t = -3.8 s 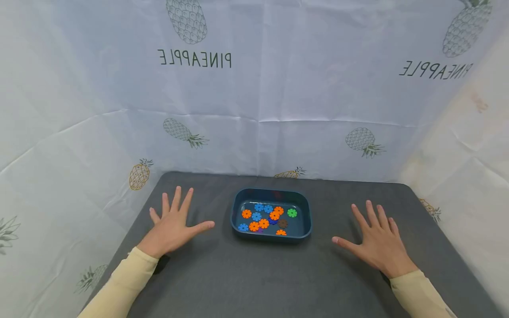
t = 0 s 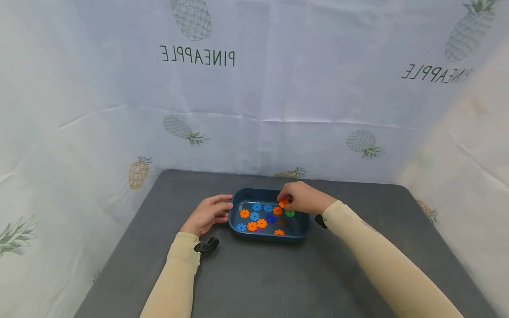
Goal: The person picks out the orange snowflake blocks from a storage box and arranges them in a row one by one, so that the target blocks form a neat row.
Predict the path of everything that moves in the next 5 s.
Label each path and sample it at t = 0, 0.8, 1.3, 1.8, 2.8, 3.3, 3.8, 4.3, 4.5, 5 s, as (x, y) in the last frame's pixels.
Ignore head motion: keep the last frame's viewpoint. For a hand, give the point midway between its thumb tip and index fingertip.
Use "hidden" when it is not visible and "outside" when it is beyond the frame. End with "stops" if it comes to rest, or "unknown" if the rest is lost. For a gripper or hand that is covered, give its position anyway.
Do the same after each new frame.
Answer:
orange snowflake block: (284, 203) (314, 209) (318, 212) (317, 213) (317, 216) stops
right hand: (280, 208) (311, 210) (316, 214) (315, 216) (316, 217) (313, 207) (278, 200) (270, 213) stops

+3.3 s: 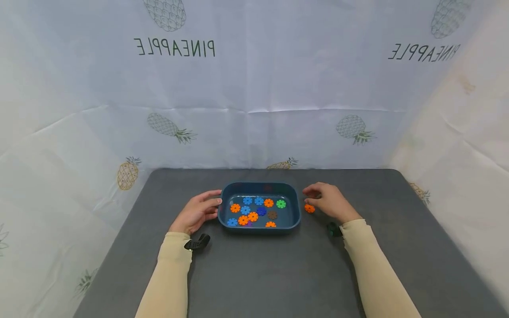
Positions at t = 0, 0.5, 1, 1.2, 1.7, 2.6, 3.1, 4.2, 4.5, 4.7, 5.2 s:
orange snowflake block: (269, 203) (269, 203) (269, 203) (264, 203) hidden hidden (266, 193) (295, 195) (313, 200) (319, 204) (319, 207)
right hand: (305, 198) (269, 193) (263, 206) (262, 206) (262, 204) (263, 207) (265, 200) (293, 196) (312, 202) (318, 205) (318, 209)

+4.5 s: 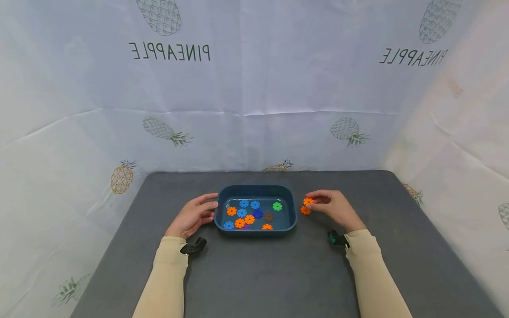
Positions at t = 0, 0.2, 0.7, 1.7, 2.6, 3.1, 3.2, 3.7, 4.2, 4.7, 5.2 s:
orange snowflake block: (309, 201) (315, 205) (315, 208) stops
orange snowflake block: (267, 227) (267, 227) (267, 227) (267, 227) (267, 227) (265, 226) (264, 226) (262, 225) (262, 218) (263, 205) (268, 202)
right hand: (308, 203) (314, 206) (314, 210) (307, 201) (258, 225) (260, 230) (260, 229) (259, 227) (260, 223) (261, 213) (265, 208)

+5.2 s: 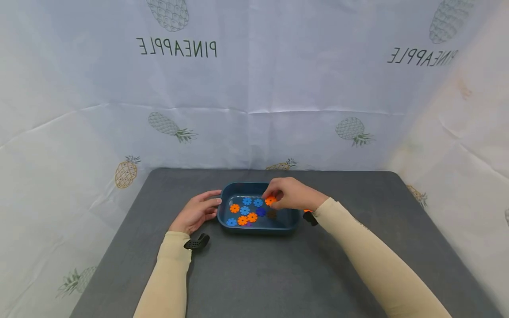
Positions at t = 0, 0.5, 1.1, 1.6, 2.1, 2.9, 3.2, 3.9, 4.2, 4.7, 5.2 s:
orange snowflake block: (270, 201) (288, 195) (326, 202) (328, 206) (328, 207) hidden hidden (328, 209) stops
orange snowflake block: (252, 217) (252, 217) (252, 217) (252, 217) (252, 217) (252, 217) (252, 217) (252, 217) (251, 216) (251, 216) (253, 206)
right hand: (267, 206) (286, 198) (324, 203) (328, 208) (327, 208) (306, 195) (276, 196) (247, 221) (248, 221) (247, 220) (250, 212)

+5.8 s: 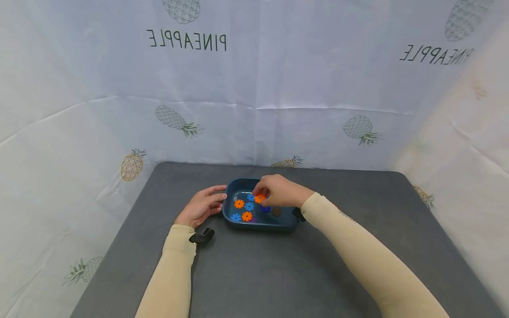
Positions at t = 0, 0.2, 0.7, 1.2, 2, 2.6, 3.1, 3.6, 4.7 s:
orange snowflake block: (260, 199) (269, 196) (319, 194) (338, 200) (343, 205) stops
right hand: (257, 202) (267, 200) (318, 196) (337, 202) (343, 207) (342, 208) (342, 204) (296, 189) (241, 218)

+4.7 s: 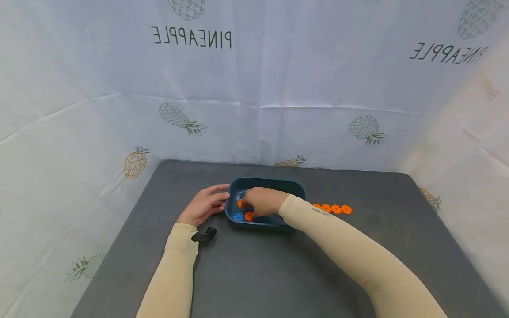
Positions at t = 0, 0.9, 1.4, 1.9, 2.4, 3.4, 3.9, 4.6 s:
orange snowflake block: (248, 216) (248, 217) (247, 216) (249, 209) (265, 196) (336, 198) (354, 205) (357, 207)
right hand: (245, 218) (244, 219) (243, 218) (247, 213) (262, 201) (337, 200) (355, 207) (358, 209)

